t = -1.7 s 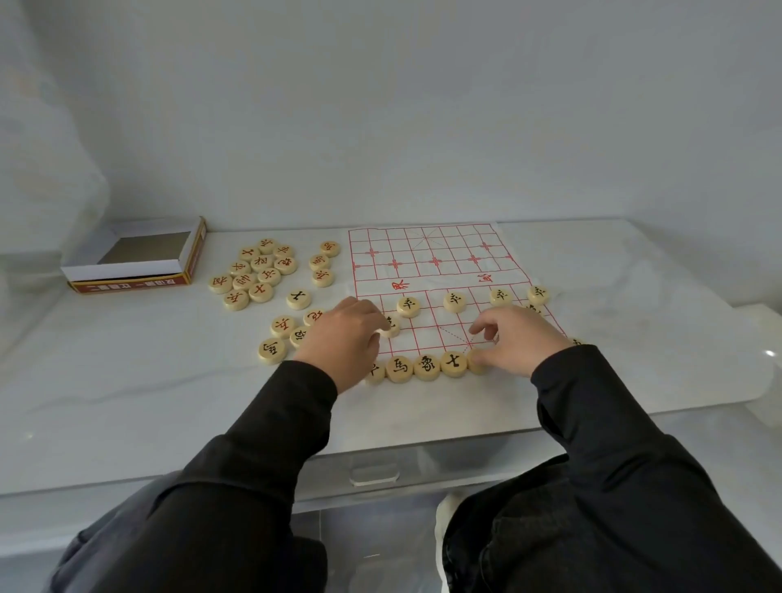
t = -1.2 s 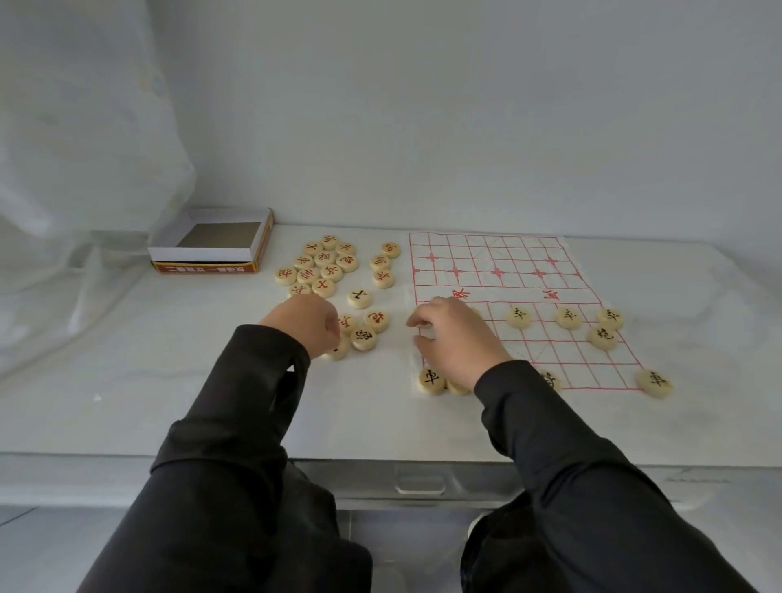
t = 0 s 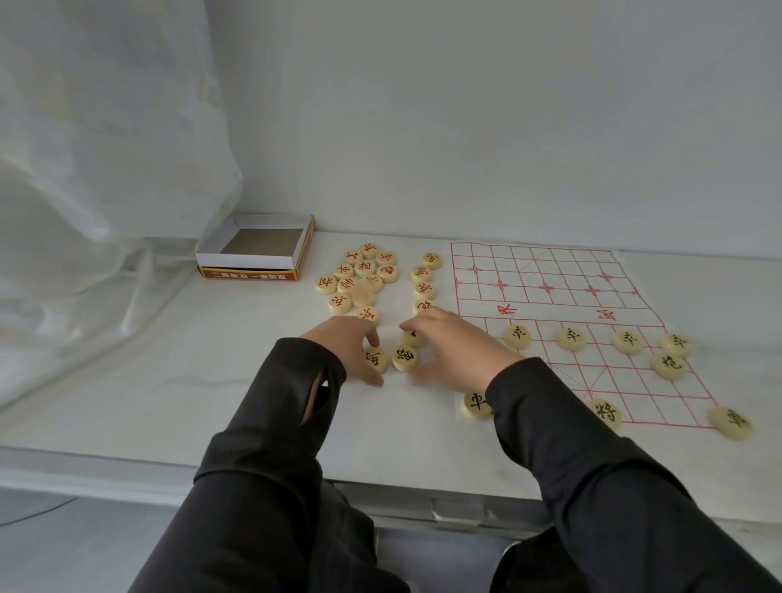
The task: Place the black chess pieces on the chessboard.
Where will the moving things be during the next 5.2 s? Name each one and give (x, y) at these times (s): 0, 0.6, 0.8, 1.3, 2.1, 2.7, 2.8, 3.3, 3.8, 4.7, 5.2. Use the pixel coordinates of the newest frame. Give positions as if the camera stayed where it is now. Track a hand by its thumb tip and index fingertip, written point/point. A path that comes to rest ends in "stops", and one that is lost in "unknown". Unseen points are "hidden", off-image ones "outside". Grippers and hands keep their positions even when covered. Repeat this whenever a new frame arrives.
black horse chess piece: (375, 359) (373, 364) (379, 362) (383, 327) (423, 335) (455, 315) (454, 317) (488, 327) (594, 352) (700, 419) (697, 433)
black elephant chess piece: (404, 357) (404, 357) (404, 357) (404, 357) (402, 384) (412, 346) (418, 345) (432, 344) (574, 347) (683, 379) (687, 389)
black advisor chess piece: (414, 336) (415, 355) (411, 358) (417, 362) (417, 362) (417, 362) (421, 360) (434, 351) (581, 342) hidden hidden
left hand: (384, 378)/(380, 343) (384, 377)/(370, 355) (388, 367)/(371, 355) (380, 333)/(389, 320) (411, 393)/(395, 366) (421, 352)/(411, 328) (425, 362)/(419, 324) (445, 351)/(433, 338) (582, 349)/(566, 338) (669, 382)/(646, 352) (668, 388)/(649, 356)
right hand: (406, 367)/(396, 320) (427, 361)/(403, 350) (414, 367)/(395, 341) (415, 352)/(405, 331) (422, 331)/(425, 324) (454, 311)/(454, 305) (455, 312)/(454, 306) (489, 323)/(487, 315) (600, 353)/(596, 343) (699, 393)/(704, 395) (686, 432)/(688, 399)

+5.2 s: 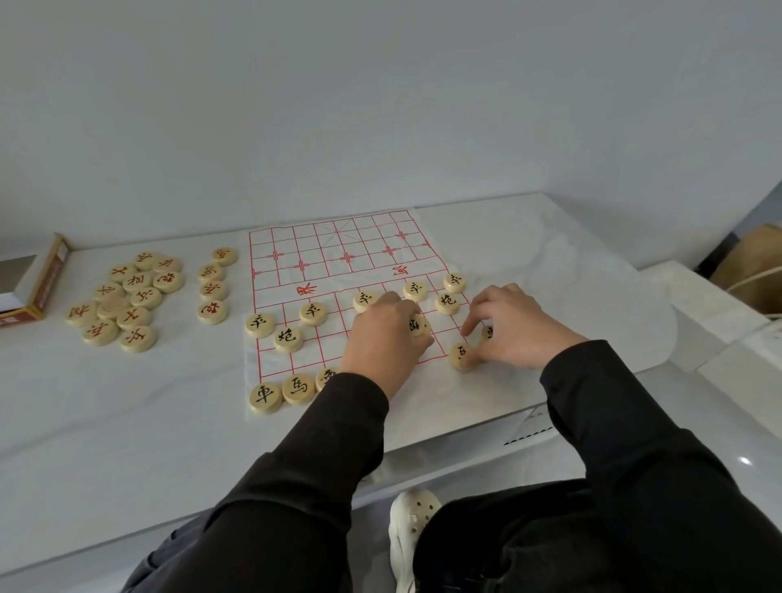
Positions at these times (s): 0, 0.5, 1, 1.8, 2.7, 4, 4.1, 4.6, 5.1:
black elephant chess piece: (417, 325) (415, 324) (387, 318) hidden (364, 316) (410, 315) (431, 309) (444, 348) (448, 350)
black advisor chess piece: hidden hidden (404, 322) (428, 341) (419, 356) stops
left hand: (431, 325)/(417, 301) (430, 322)/(416, 298) (415, 327)/(404, 297) (373, 323)/(386, 311) (363, 318)/(374, 306) (388, 327)/(388, 330) (378, 319)/(380, 324) (386, 324)/(388, 317) (431, 349)/(421, 330)
right hand: (453, 358)/(456, 329) (454, 349)/(453, 327) (434, 307)/(431, 319) (425, 331)/(423, 327) (414, 364)/(405, 339) (409, 307)/(404, 298) (429, 297)/(419, 291) (438, 332)/(424, 335) (441, 355)/(424, 334)

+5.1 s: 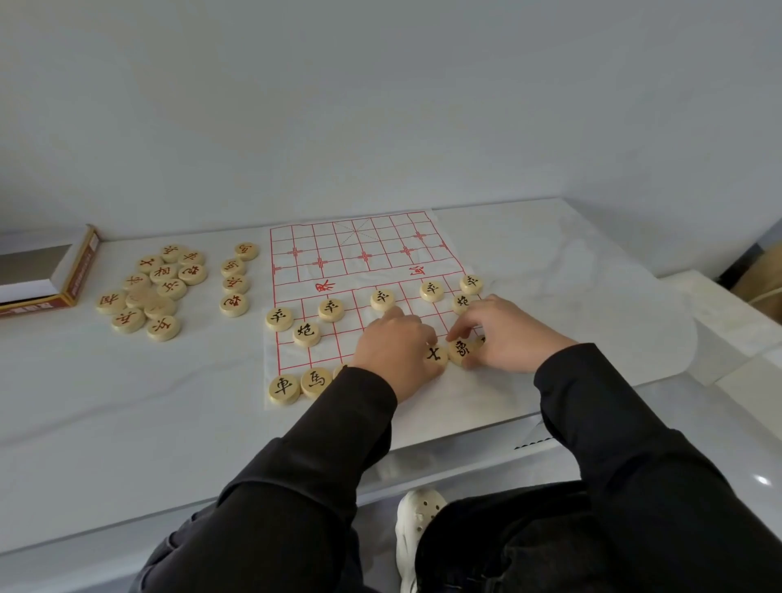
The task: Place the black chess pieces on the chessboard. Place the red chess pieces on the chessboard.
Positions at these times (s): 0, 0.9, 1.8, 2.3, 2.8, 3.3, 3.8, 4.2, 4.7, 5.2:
black chariot chess piece: hidden (513, 337) (513, 340) (513, 337) (502, 336) (490, 335) hidden hidden hidden hidden
left hand: (447, 348)/(437, 329) (473, 349)/(453, 337) (478, 348)/(458, 328) (492, 339)/(470, 331) (362, 307)/(360, 289) (208, 273)/(211, 260) (146, 299)/(122, 266) (142, 298)/(141, 275) (97, 305)/(110, 283) (128, 276)/(123, 257)
right hand: (456, 355)/(440, 334) (504, 356)/(490, 331) (509, 354)/(495, 329) (508, 351)/(494, 326) (407, 285)/(399, 271) (260, 266)/(251, 255) (240, 256)/(230, 232) (173, 250)/(181, 236) (142, 277)/(133, 287) (192, 250)/(212, 256)

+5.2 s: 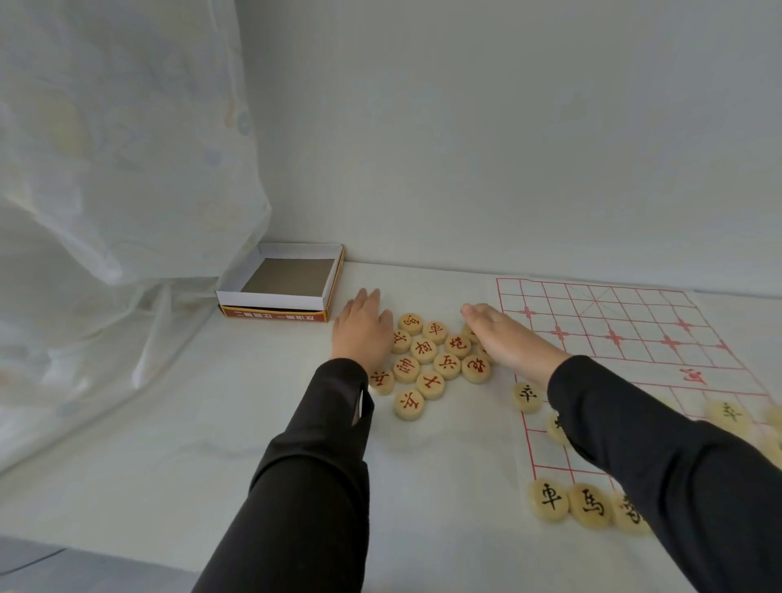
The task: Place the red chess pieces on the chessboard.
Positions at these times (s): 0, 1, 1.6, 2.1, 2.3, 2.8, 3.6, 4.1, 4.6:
red cannon chess piece: (458, 346) (458, 346) (458, 346) (436, 385) (436, 375) (537, 309) (531, 307) (529, 309) hidden
red soldier chess piece: (409, 403) (371, 443) (386, 430) hidden hidden hidden hidden hidden hidden
red general chess piece: (406, 368) (385, 411) (403, 405) (402, 404) (402, 404) hidden hidden hidden hidden
left hand: (385, 310)/(376, 287) (364, 434)/(375, 346) (400, 412)/(393, 348) (393, 359)/(392, 339) (394, 355)/(393, 330) (434, 339)/(434, 308) (450, 330)/(452, 296) (447, 345)/(442, 319) (431, 345)/(430, 314)
right hand: (458, 302)/(457, 304) (468, 348)/(447, 338) (439, 381)/(425, 369) (424, 387)/(419, 360) (421, 379)/(425, 351) (525, 315)/(515, 289) (534, 312)/(516, 298) (542, 309)/(514, 283) (496, 314)/(472, 291)

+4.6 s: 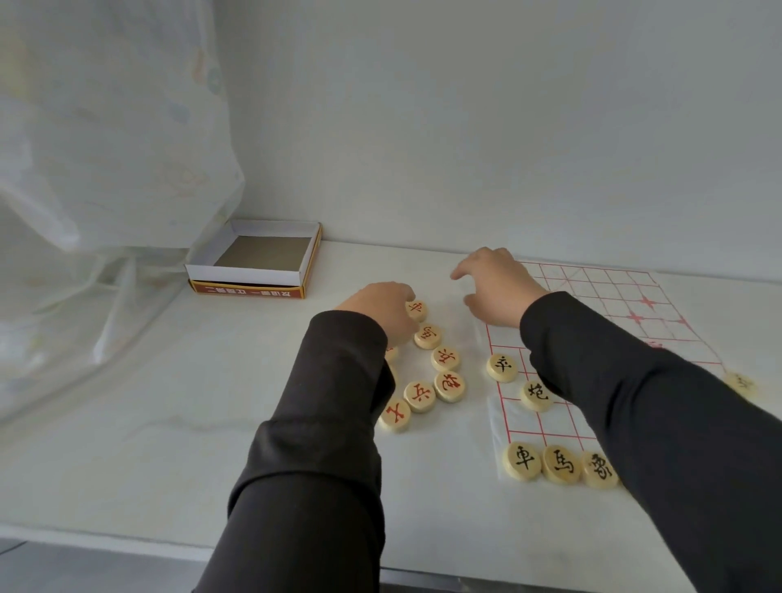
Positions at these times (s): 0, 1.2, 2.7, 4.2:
left hand: (409, 316)/(409, 288) (425, 295)/(429, 267) (424, 300)/(422, 276) (346, 383)/(355, 339)
right hand: (473, 289)/(449, 267) (508, 299)/(494, 274) (502, 290)/(506, 269) (438, 383)/(411, 332)

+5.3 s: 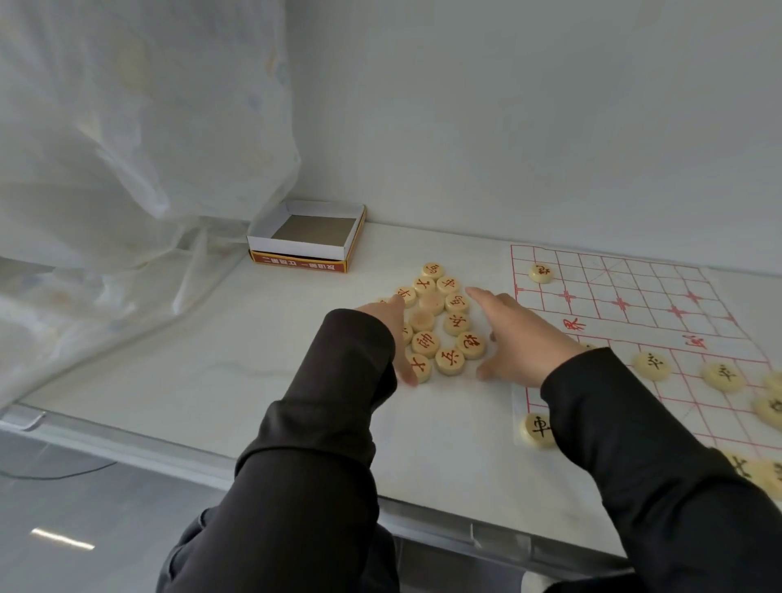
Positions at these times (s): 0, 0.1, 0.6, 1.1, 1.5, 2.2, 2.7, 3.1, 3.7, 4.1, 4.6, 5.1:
red cannon chess piece: (472, 344) (472, 345) (464, 343) (467, 341) (569, 300) (721, 292) (701, 293) stops
left hand: (420, 381)/(404, 309) (427, 380)/(418, 305) (414, 342)/(408, 301) (411, 321)/(423, 291) (491, 301)/(499, 270) (587, 319)/(586, 280) (595, 323)/(594, 282) (593, 320)/(591, 280) (560, 309)/(560, 270) (492, 316)/(482, 279) (405, 304)/(395, 271) (406, 357)/(393, 284)
right hand: (475, 369)/(459, 281) (474, 361)/(452, 283) (475, 346)/(467, 336) (466, 339)/(453, 314) (552, 304)/(557, 279) (701, 293)/(717, 299) (686, 300)/(706, 285) (695, 299)/(708, 291) (678, 281)/(683, 262) (553, 275)/(543, 262) (506, 273)/(491, 257) (408, 244)/(409, 263)

